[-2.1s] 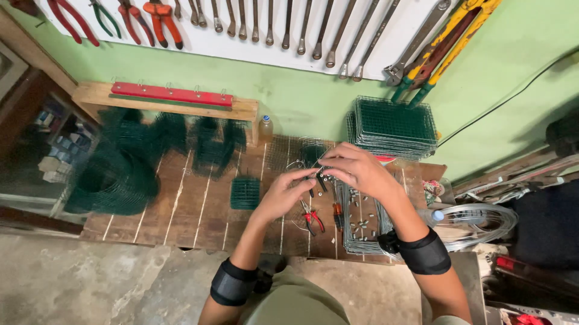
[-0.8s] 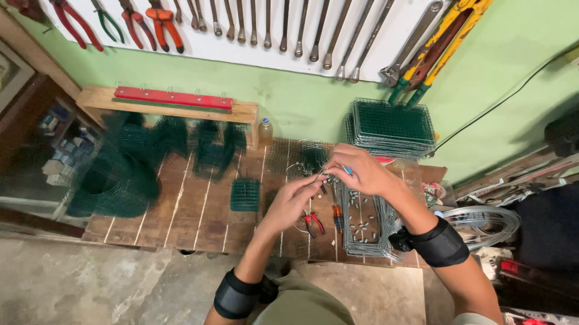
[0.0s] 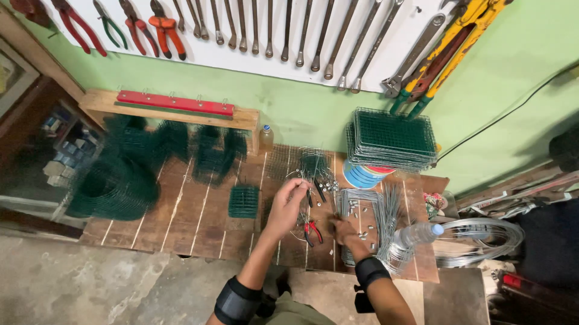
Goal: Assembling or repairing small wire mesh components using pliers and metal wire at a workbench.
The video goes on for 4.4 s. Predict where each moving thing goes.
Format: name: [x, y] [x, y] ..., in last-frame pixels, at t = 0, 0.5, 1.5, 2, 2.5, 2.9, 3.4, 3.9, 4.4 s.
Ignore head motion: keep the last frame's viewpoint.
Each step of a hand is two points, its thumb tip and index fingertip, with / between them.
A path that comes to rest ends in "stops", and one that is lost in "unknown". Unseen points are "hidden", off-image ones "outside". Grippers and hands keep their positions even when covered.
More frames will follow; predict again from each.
orange and black screwdriver: [336, 215] [334, 217] [348, 215] [344, 202] [331, 212] [320, 217] [308, 224] [308, 232] [313, 230]
bent silver wire: [303, 186] [297, 182] [285, 177] [290, 174] [291, 177] [288, 178] [287, 179] [286, 178] [290, 181]
left hand: [304, 186]/[310, 188] [294, 186]/[302, 179] [276, 185]/[284, 172] [286, 178]/[291, 169] [289, 182]/[295, 172] [285, 182]/[293, 174] [285, 183]/[292, 173] [282, 183]/[290, 173] [285, 185]/[293, 178]
right hand: [335, 232]/[329, 221] [339, 236]/[332, 225] [356, 221]/[354, 208] [384, 197]/[387, 192] [374, 204]/[376, 199] [365, 208]/[370, 203] [356, 216]/[360, 208] [356, 221]/[354, 211] [359, 222]/[359, 211]

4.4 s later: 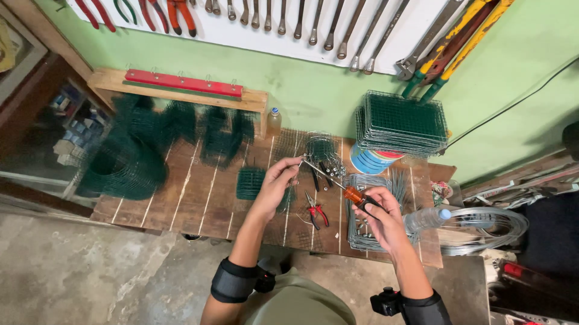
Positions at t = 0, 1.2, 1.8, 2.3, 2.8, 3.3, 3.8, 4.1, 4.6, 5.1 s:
orange and black screwdriver: [347, 192] [350, 203] [351, 205] [346, 208] [342, 208] [338, 207] [340, 198] [344, 208] [348, 201] [349, 197]
bent silver wire: [300, 163] [305, 174] [305, 175] [301, 177] [299, 174] [298, 176] [298, 175] [302, 178] [304, 180] [308, 181]
left hand: [296, 168]/[303, 161] [302, 178]/[308, 175] [302, 176]/[307, 181] [301, 178]/[305, 179] [298, 176]/[303, 174] [298, 179]/[303, 178] [298, 178]/[302, 176] [299, 180]/[304, 179] [302, 183]/[307, 180] [306, 182]/[310, 179]
right hand: [369, 205]/[369, 195] [365, 212]/[349, 195] [365, 212]/[348, 196] [362, 214]/[345, 199] [350, 217]/[339, 201] [344, 216]/[339, 199] [344, 212]/[337, 200] [350, 222]/[338, 197] [356, 213]/[344, 195] [355, 206]/[347, 190]

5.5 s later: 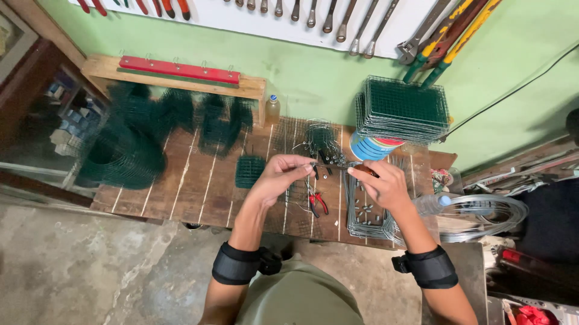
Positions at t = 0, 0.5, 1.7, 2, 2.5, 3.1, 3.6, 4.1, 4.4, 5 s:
orange and black screwdriver: [354, 168] [359, 165] [354, 152] [355, 151] [338, 157] [333, 198] stops
red-handled needle-nose pliers: [316, 199] [316, 199] [316, 199] [316, 199] [316, 199] [309, 194] [319, 182] [330, 161] [337, 162] [329, 160]
bent silver wire: [310, 167] [315, 165] [286, 168] [292, 166] [293, 176] [281, 163] [272, 162] [283, 163] stops
left hand: [309, 168]/[315, 163] [316, 169]/[321, 158] [325, 177]/[320, 155] [317, 178]/[316, 174] [292, 158]/[294, 143] [302, 170]/[280, 134] [296, 172]/[274, 134] [306, 172]/[291, 133] stops
right hand: [361, 178]/[351, 169] [362, 173]/[352, 166] [328, 164]/[341, 162] [331, 160]/[342, 159] [331, 161]/[332, 162] [307, 200]/[316, 188] [313, 190]/[320, 181] [323, 169]/[320, 152] [327, 170]/[325, 153] [322, 167]/[319, 156]

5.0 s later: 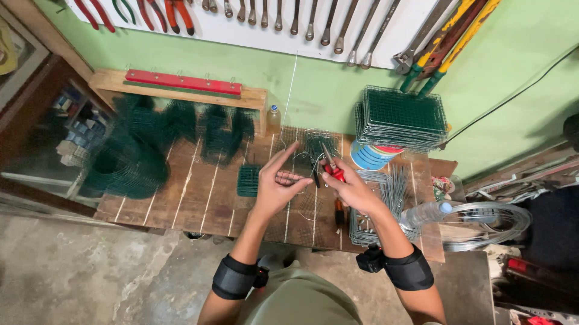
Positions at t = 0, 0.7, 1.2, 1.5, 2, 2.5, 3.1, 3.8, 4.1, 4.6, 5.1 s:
red-handled needle-nose pliers: [332, 168] [339, 174] [339, 174] [339, 175] [335, 172] [315, 167] [303, 165] [311, 165] [322, 154] [323, 156] [303, 199]
bent silver wire: [287, 172] [292, 174] [294, 173] [291, 173] [288, 169] [265, 164] [255, 163] [259, 156] [259, 154] [259, 163] [249, 173]
left hand: [309, 181]/[296, 143] [315, 185]/[303, 143] [318, 184]/[306, 143] [315, 184]/[301, 143] [310, 181]/[297, 141] [286, 173]/[274, 135] [272, 172]/[263, 134] [277, 165]/[266, 127] [275, 161]/[261, 125] [266, 163]/[244, 125] [251, 168]/[253, 147]
right hand: [325, 175]/[322, 164] [330, 180]/[326, 168] [329, 180]/[328, 168] [330, 179]/[330, 166] [326, 179]/[333, 177] [306, 184]/[316, 174] [301, 178]/[308, 166] [305, 172]/[303, 158] [305, 160]/[311, 140] [305, 154]/[318, 146] [299, 187]/[300, 193]

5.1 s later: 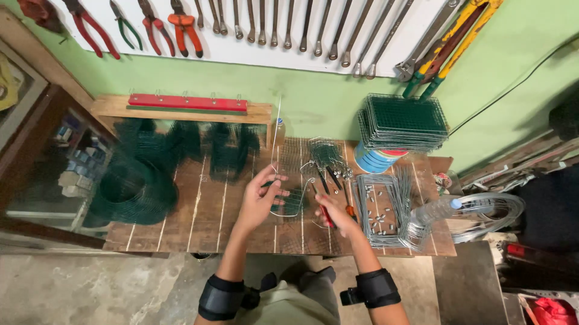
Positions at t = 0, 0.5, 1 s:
bent silver wire: [275, 188] [264, 178] [257, 177]
left hand: [278, 182]/[276, 162] [265, 175]/[255, 154] [260, 176]/[249, 155]
right hand: [318, 196]/[317, 202] [321, 221]/[326, 206] [333, 221]/[344, 210]

